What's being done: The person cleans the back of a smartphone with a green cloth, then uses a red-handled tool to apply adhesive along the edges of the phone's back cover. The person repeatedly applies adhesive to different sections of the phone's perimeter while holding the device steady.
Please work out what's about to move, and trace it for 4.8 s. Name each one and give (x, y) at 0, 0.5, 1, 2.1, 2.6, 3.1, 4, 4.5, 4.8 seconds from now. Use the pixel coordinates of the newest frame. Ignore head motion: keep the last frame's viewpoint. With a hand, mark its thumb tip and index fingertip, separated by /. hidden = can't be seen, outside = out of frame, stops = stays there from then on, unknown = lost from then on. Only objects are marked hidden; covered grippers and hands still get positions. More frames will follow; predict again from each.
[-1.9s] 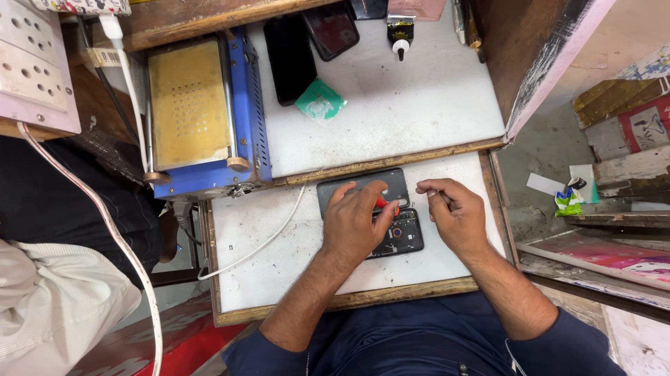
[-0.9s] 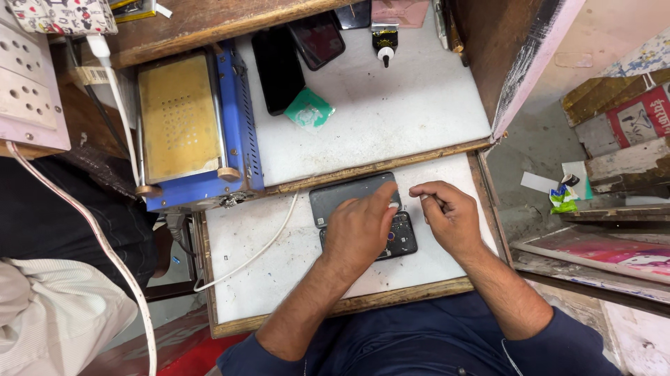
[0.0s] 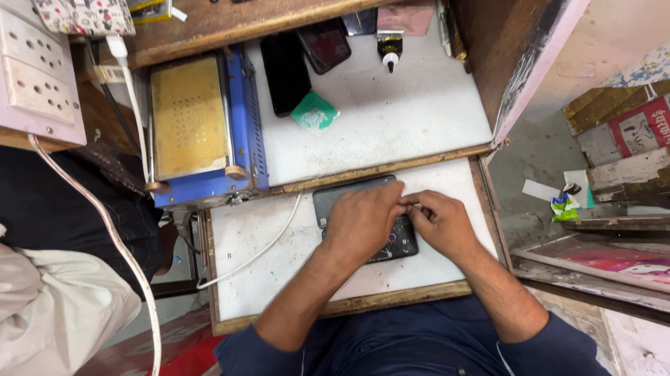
red-handled precision screwdriver: (395, 211) (396, 212) (387, 207) hidden (379, 204) (322, 210) (385, 236) stops
thin metal tweezers: (422, 210) (418, 211) (418, 211) (419, 213) (410, 215) (418, 218) (433, 223) stops
left hand: (402, 211)/(399, 194) (399, 208)/(390, 195) (394, 211)/(391, 189) (401, 213)/(403, 190) (391, 206)/(381, 185) (332, 209)/(308, 195) (380, 239)/(389, 216) (382, 239)/(389, 217) (392, 237)/(396, 220)
right hand: (412, 210)/(407, 200) (408, 215)/(403, 205) (408, 213)/(403, 203) (408, 217)/(405, 206) (403, 221)/(401, 208) (357, 209)/(359, 201) (423, 222)/(416, 213) stops

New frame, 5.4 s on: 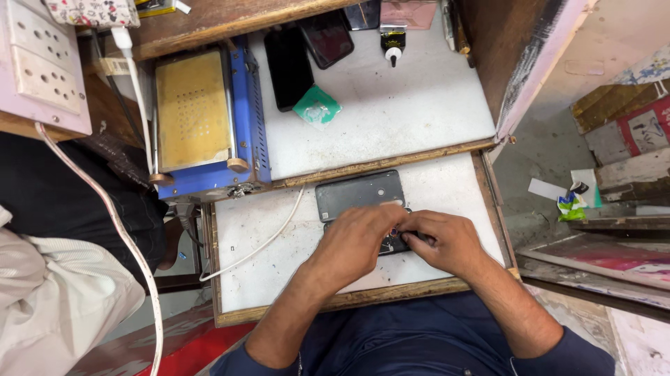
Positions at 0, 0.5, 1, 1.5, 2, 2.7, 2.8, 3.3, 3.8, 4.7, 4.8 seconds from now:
red-handled precision screwdriver: (390, 232) (374, 223) (326, 207) (370, 240) (378, 238) (389, 235) (391, 235) hidden hidden hidden (373, 234)
thin metal tweezers: (421, 236) (415, 235) (426, 224) (436, 213) (436, 221) (422, 220) stops
left hand: (388, 226)/(398, 208) (386, 219)/(377, 205) (333, 207)/(317, 194) (381, 242)/(370, 221) (396, 249)/(402, 235) (392, 247)/(401, 234) (392, 244)/(391, 226) (394, 250)/(405, 236) (394, 252)/(405, 239) (394, 244)/(390, 221) (384, 239)/(376, 212)
right hand: (406, 237)/(402, 223) (401, 237)/(397, 221) (356, 206)/(353, 199) (422, 210)/(416, 196) (424, 219)/(416, 208) (417, 232)/(411, 210) (415, 232)/(409, 208) (412, 221)/(407, 207) (413, 225)/(407, 209) stops

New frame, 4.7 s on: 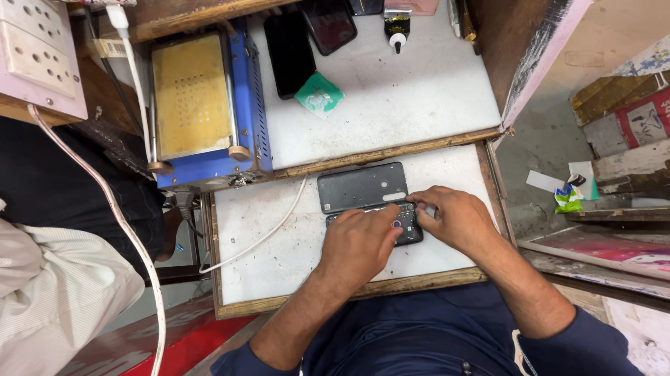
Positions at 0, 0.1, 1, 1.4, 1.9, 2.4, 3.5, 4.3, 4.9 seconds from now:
red-handled precision screwdriver: hidden (378, 223) (382, 230) (368, 219) (350, 205) (333, 191) (327, 175) (356, 215) (368, 212)
left hand: (399, 234)/(396, 211) (389, 229)/(382, 201) (392, 237)/(386, 206) (404, 240)/(403, 218) (397, 235)/(393, 214) (341, 194)/(312, 160) (335, 176)/(340, 170) (371, 216)/(357, 207) (379, 214)/(357, 187)
right hand: (417, 216)/(410, 198) (420, 218)/(410, 198) (420, 230)/(408, 198) (422, 228)/(408, 199) (422, 230)/(409, 199) (420, 225)/(407, 199) (420, 213)/(410, 199) stops

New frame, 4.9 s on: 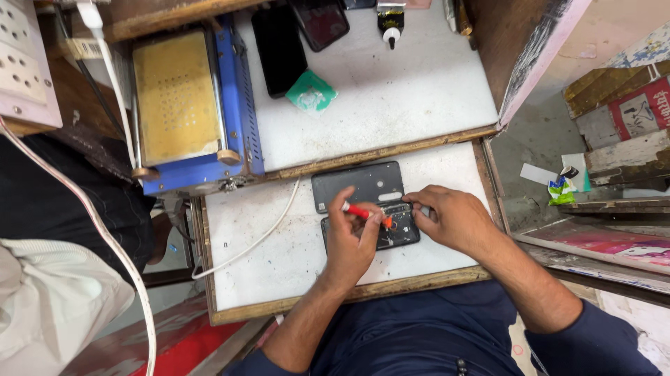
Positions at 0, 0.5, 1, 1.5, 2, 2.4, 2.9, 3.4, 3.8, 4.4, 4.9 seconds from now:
red-handled precision screwdriver: (365, 214) (392, 212) (373, 204) (355, 196) (338, 188) (328, 186) (367, 215) (369, 216) (369, 215) (386, 209) hidden
thin metal tweezers: (423, 209) (419, 207) (428, 210) (428, 210) (433, 202) (428, 202) (422, 202) (416, 203) (421, 204) (429, 206) (436, 208)
left hand: (376, 216)/(354, 189) (400, 217)/(394, 191) (406, 221)/(420, 200) (394, 218)/(416, 198) (348, 198)/(334, 167) (338, 195)/(322, 181) (376, 226)/(362, 211) (375, 226)/(360, 217) (376, 225)/(361, 212) (400, 216)/(389, 188) (406, 217)/(408, 201)
right hand: (417, 212)/(409, 200) (416, 217)/(409, 201) (413, 215)/(412, 203) (414, 214)/(410, 200) (421, 201)/(415, 195) (411, 203)/(416, 203) (412, 202)/(421, 197) (413, 209)/(413, 201) (409, 202)/(411, 196) (448, 212)/(433, 206) (436, 208)/(427, 204)

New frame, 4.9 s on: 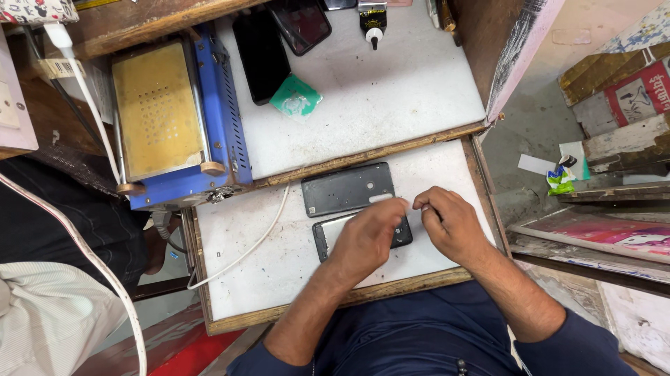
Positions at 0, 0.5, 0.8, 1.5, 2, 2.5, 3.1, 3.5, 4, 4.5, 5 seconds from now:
red-handled precision screwdriver: hidden hidden hidden hidden hidden (364, 206) (372, 207) (378, 207) (385, 208) (375, 208) hidden
thin metal tweezers: (429, 208) (426, 215) (421, 219) (420, 223) (419, 222) (417, 219) (424, 222) (423, 221) (419, 218) (417, 206) (422, 205)
left hand: (397, 219)/(398, 203) (394, 225)/(409, 204) (401, 216)/(408, 202) (403, 221)/(412, 202) (398, 216)/(404, 192) (378, 207)/(368, 186) (390, 224)/(408, 206) (401, 212)/(396, 194) (396, 209)/(388, 188) (391, 212)/(376, 188) (401, 221)/(405, 197)
right hand: (429, 208)/(419, 204) (415, 214)/(411, 210) (410, 221)/(408, 212) (408, 226)/(406, 213) (406, 222)/(403, 211) (403, 221)/(398, 209) (409, 219)/(403, 210) (408, 218)/(407, 212) (405, 219)/(401, 208) (404, 205)/(397, 195) (407, 206)/(401, 195)

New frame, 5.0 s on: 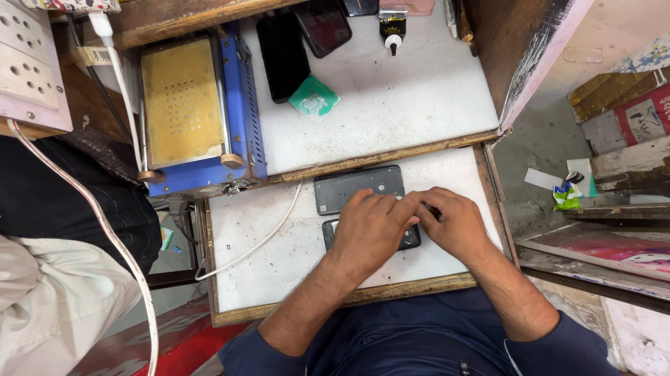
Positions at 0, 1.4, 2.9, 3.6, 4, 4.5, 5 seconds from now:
red-handled precision screwdriver: hidden (326, 192) hidden (403, 218) (397, 214) (401, 215) hidden
left hand: (412, 223)/(417, 200) (338, 189)/(317, 172) (409, 222)/(416, 205) (407, 223)/(408, 202) (403, 220)/(401, 199) (413, 221)/(404, 198) (416, 224)/(429, 203)
right hand: (417, 210)/(412, 199) (363, 197)/(360, 186) (414, 212)/(413, 204) (418, 209)/(422, 199) (414, 214)/(411, 204) (414, 212)/(413, 202) (419, 211)/(411, 204)

